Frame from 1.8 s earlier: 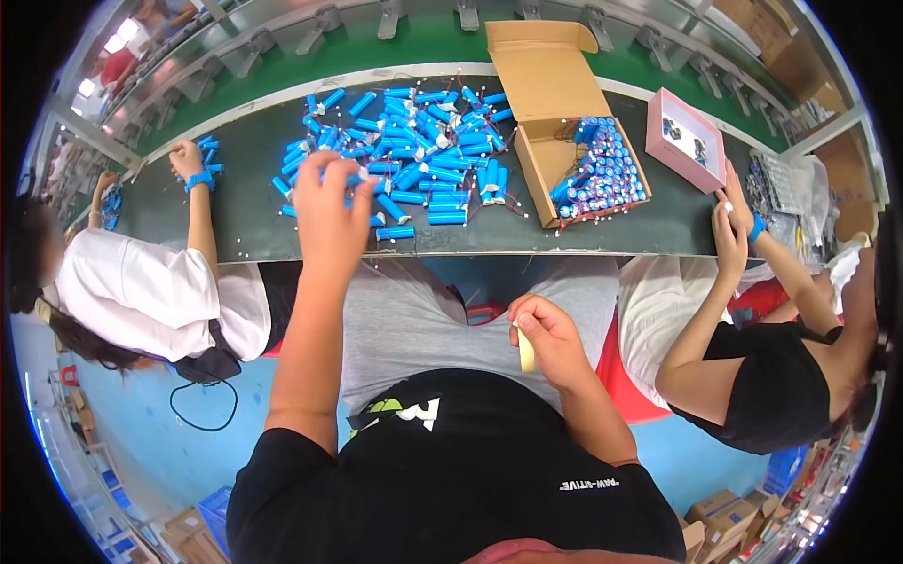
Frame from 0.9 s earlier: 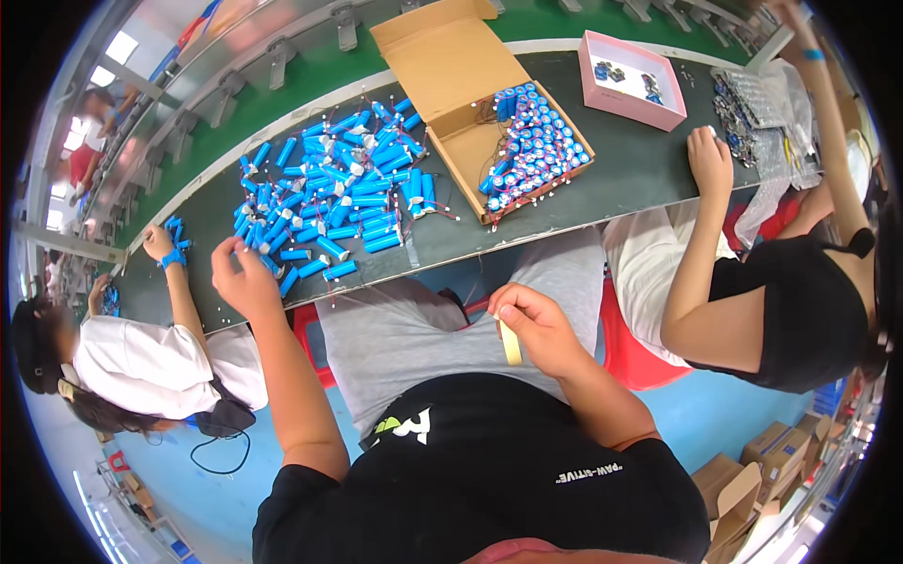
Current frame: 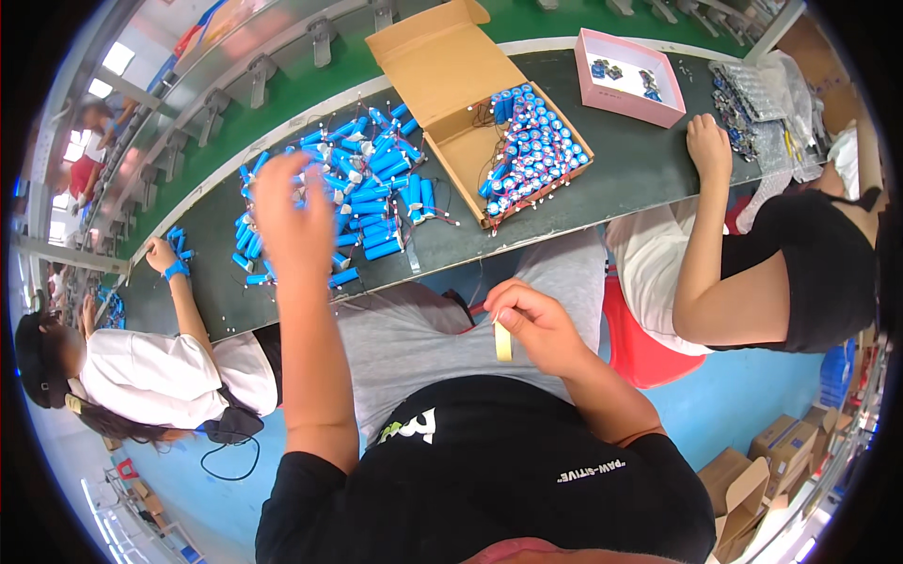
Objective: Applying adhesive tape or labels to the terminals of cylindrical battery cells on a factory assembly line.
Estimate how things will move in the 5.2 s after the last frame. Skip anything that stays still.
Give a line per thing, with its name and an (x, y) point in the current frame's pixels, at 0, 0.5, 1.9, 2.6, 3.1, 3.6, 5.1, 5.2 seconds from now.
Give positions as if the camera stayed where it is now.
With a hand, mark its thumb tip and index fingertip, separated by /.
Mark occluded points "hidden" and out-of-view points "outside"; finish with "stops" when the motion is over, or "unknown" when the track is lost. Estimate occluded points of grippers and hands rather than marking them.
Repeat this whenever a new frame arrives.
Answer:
roll of pale yellow masking tape: (502, 338) (533, 339) (530, 324) (495, 342) (471, 355) hidden (498, 343) (493, 341)
blue battery cell with wire leads: hidden hidden (440, 101) (452, 306) (445, 327) (446, 321) hidden hidden
left hand: (312, 172)/(308, 159) (486, 112)/(493, 104) (456, 107)/(440, 97) (466, 325)/(460, 292) (448, 338)/(439, 274) (447, 334)/(444, 305) (303, 200)/(290, 189) (293, 205)/(280, 186)
right hand: (500, 312)/(496, 318) (525, 307)/(520, 317) (533, 299)/(528, 306) (477, 314)/(481, 321) (457, 331)/(463, 328) (457, 328)/(467, 323) (488, 306)/(485, 321) (488, 302)/(485, 318)

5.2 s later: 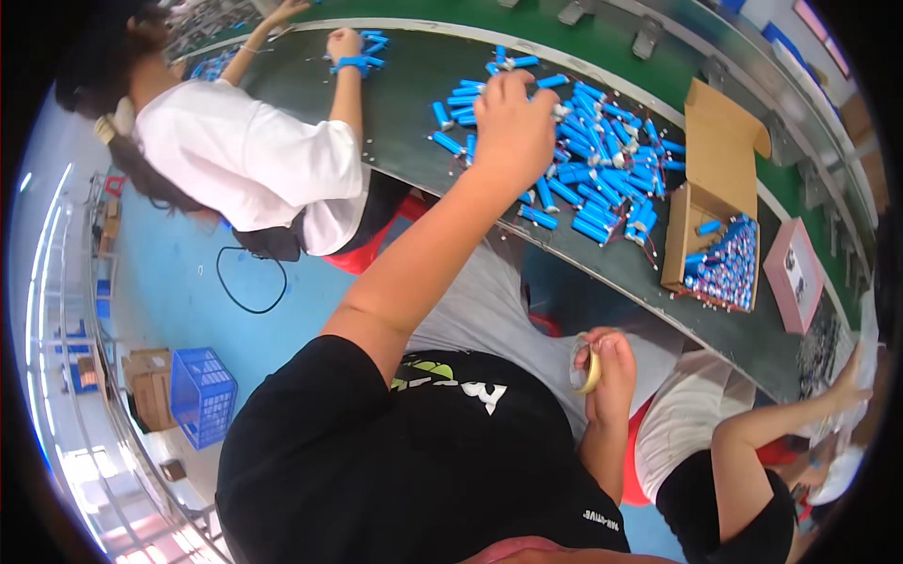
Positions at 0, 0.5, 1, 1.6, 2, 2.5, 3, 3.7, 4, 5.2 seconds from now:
roll of pale yellow masking tape: (586, 367) (602, 378) (598, 382) (615, 372) (627, 365) (635, 375) (641, 370) (616, 369) (588, 400) (587, 375)
blue battery cell with wire leads: (708, 227) (708, 227) (708, 227) (708, 227) (708, 227) (688, 267) (654, 321) (620, 338) (610, 361) hidden
left hand: (544, 123)/(553, 100) (632, 364)/(633, 343) (624, 353)/(623, 347) (632, 358)/(635, 351) (711, 260)/(708, 251) (704, 212)/(707, 204) (653, 328)/(661, 321) (620, 354)/(625, 335) (609, 371)/(619, 353) (674, 236)/(677, 228)
right hand: (609, 337)/(596, 346) (633, 353)/(624, 354) (621, 355)/(619, 336) (627, 357)/(625, 344) (652, 362)/(641, 354) (659, 377)/(648, 371) (665, 375)/(652, 375) (626, 351)/(617, 359) (602, 364)/(593, 368) (605, 346)/(593, 351)

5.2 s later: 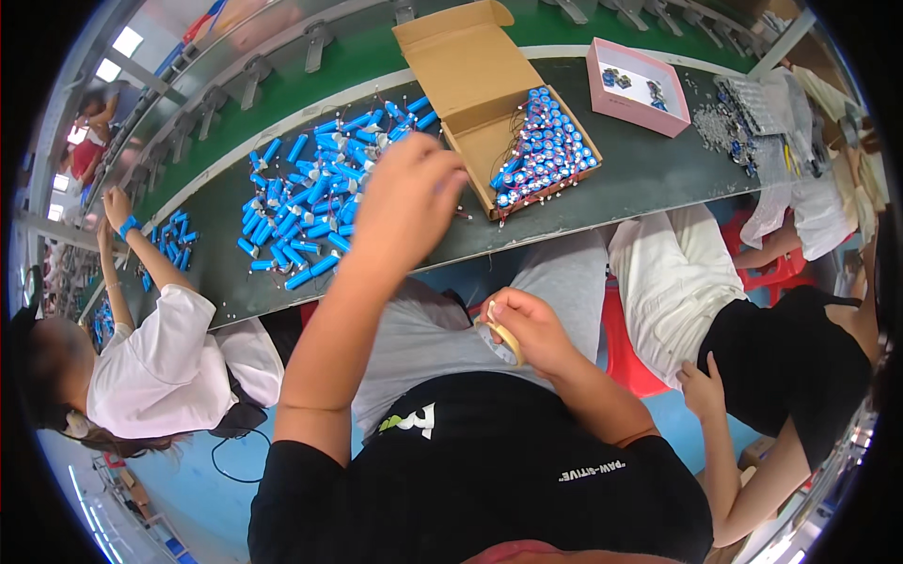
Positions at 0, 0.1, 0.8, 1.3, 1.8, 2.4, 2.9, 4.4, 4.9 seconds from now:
roll of pale yellow masking tape: (499, 343) (499, 342) (513, 338) (530, 320) (534, 320) (525, 325) (522, 330) (454, 361) (485, 344)
blue battery cell with wire leads: (504, 173) (503, 173) (496, 173) (469, 139) (453, 167) (486, 290) (500, 297) (570, 435) (315, 194)
left hand: (456, 181)/(454, 172) (487, 182)/(487, 172) (498, 185)/(492, 166) (480, 148)/(468, 133) (476, 168)/(453, 166) (498, 303)/(503, 268) (477, 304)/(493, 283) (541, 462)/(541, 437) (333, 201)/(317, 189)
right hand: (494, 309)/(488, 321) (493, 310)/(487, 322) (511, 301)/(503, 312) (534, 288)/(525, 299) (540, 287)/(530, 299) (514, 298)/(512, 305) (505, 306)/(510, 307) (442, 359)/(441, 353) (483, 316)/(481, 327)

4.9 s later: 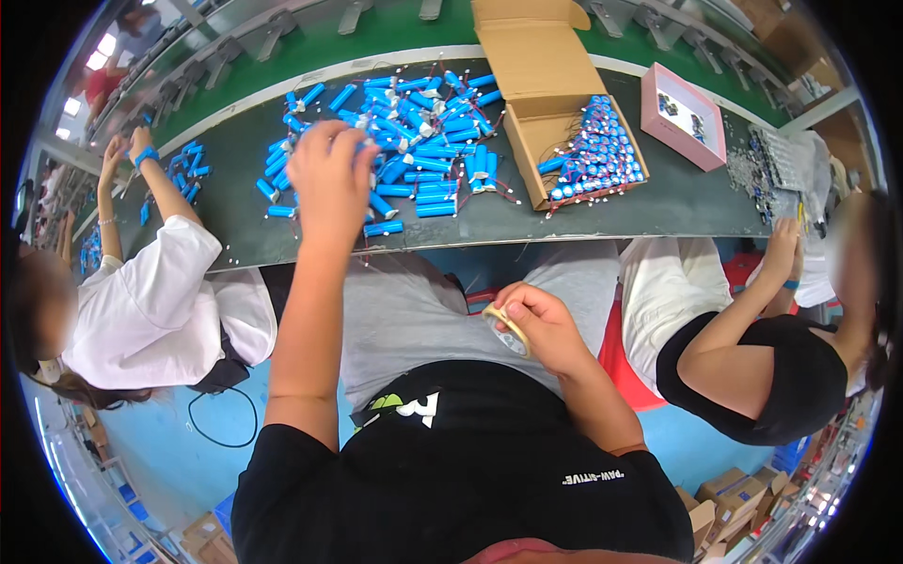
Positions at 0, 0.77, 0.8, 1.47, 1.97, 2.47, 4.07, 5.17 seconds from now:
roll of pale yellow masking tape: (506, 331) (528, 285) (529, 285) (541, 301) (551, 312) (569, 315) (572, 309) (585, 299)
blue battery cell with wire leads: (552, 165) (552, 165) (552, 165) (552, 165) (555, 149) (559, 132) (517, 107) (568, 251)
left hand: (379, 157)/(365, 141) (525, 304)/(523, 292) (525, 310)/(524, 297) (537, 295)/(543, 287) (533, 158)/(522, 150) (537, 128)/(530, 113) (530, 105)/(517, 107) (556, 236)/(560, 249)
right hand: (510, 303)/(505, 314) (535, 297)/(546, 277) (534, 300)/(546, 279) (537, 307)/(538, 297) (559, 302)/(552, 304) (598, 287)/(580, 289) (603, 277)/(590, 283) (596, 286)/(581, 289)

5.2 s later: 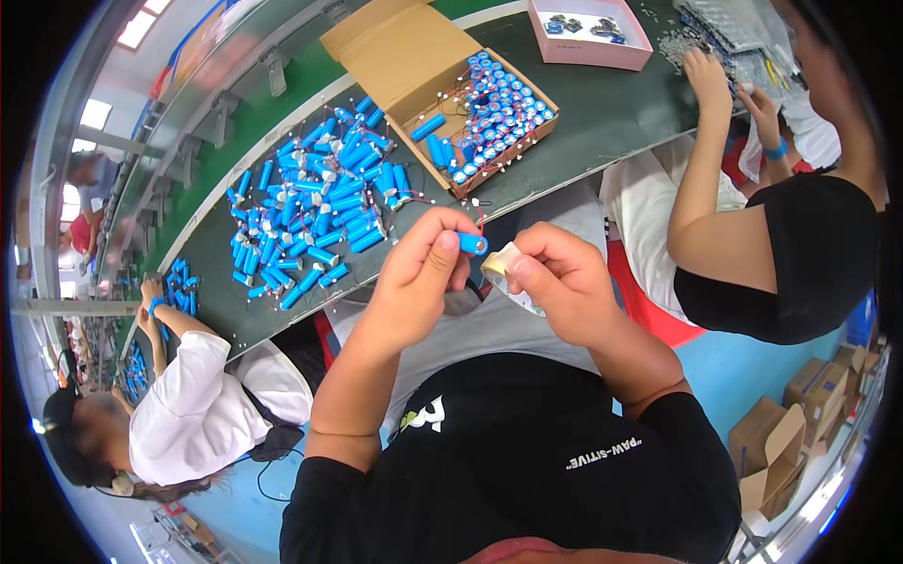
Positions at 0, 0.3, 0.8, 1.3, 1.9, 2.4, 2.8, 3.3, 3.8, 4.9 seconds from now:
roll of pale yellow masking tape: (514, 281) (504, 308) (499, 315) (503, 312) (511, 344) (490, 330) (494, 328) (496, 314) (474, 290) (488, 319)
blue battery cell with wire leads: (468, 243) (475, 269) (474, 276) (478, 270) (505, 300) (443, 237) (253, 225) hidden hidden hidden
left hand: (455, 231)/(475, 237) (465, 261)/(481, 264) (465, 270)/(478, 272) (473, 268)/(476, 265) (511, 311)/(495, 279) (455, 261)/(426, 233) (269, 219)/(240, 211) (252, 222)/(234, 212) (481, 316)/(477, 301) (420, 150)/(419, 145)
right hand: (518, 264)/(509, 271) (497, 278)/(493, 292) (493, 281)/(495, 299) (493, 281)/(498, 294) (504, 298)/(500, 309) (481, 285)/(484, 301) (490, 280)/(493, 297) (500, 272)/(498, 285) (491, 292)/(487, 273) (486, 312)/(485, 317)

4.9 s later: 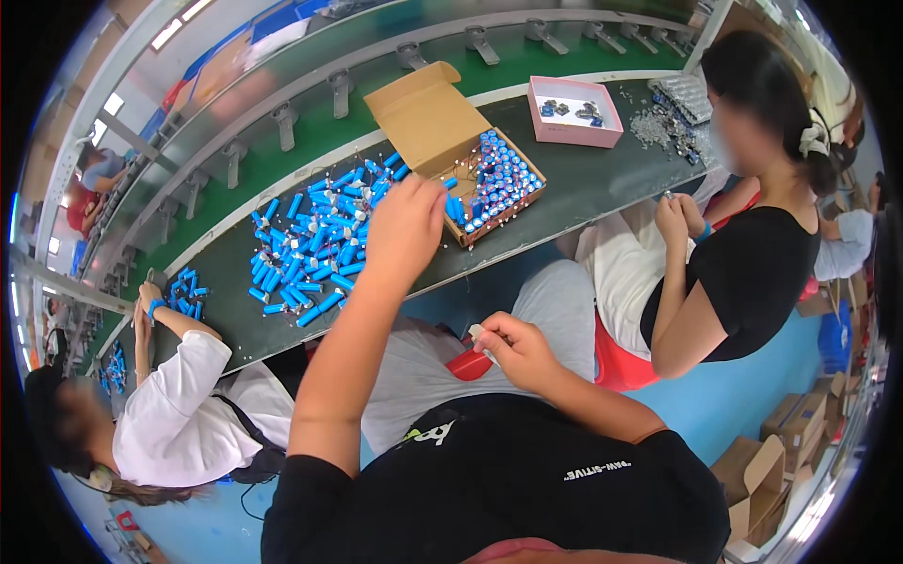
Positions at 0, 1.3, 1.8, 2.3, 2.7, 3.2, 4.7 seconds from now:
roll of pale yellow masking tape: (483, 343) (505, 308) hidden hidden hidden hidden (496, 345)
blue battery cell with wire leads: (449, 185) (469, 302) (465, 324) (460, 324) (467, 336) (492, 363) hidden
left hand: (441, 201)/(439, 198) (470, 311)/(479, 303) (482, 344)/(474, 319) (470, 334)/(467, 321) (482, 345)/(469, 325) (505, 377)/(503, 360) (325, 262)/(312, 254)
right hand: (482, 336)/(480, 341) (514, 307)/(505, 314) (476, 328)/(482, 335) (478, 331)/(483, 333) (483, 342)/(485, 347) (486, 361)/(476, 362) (492, 310)/(490, 322)

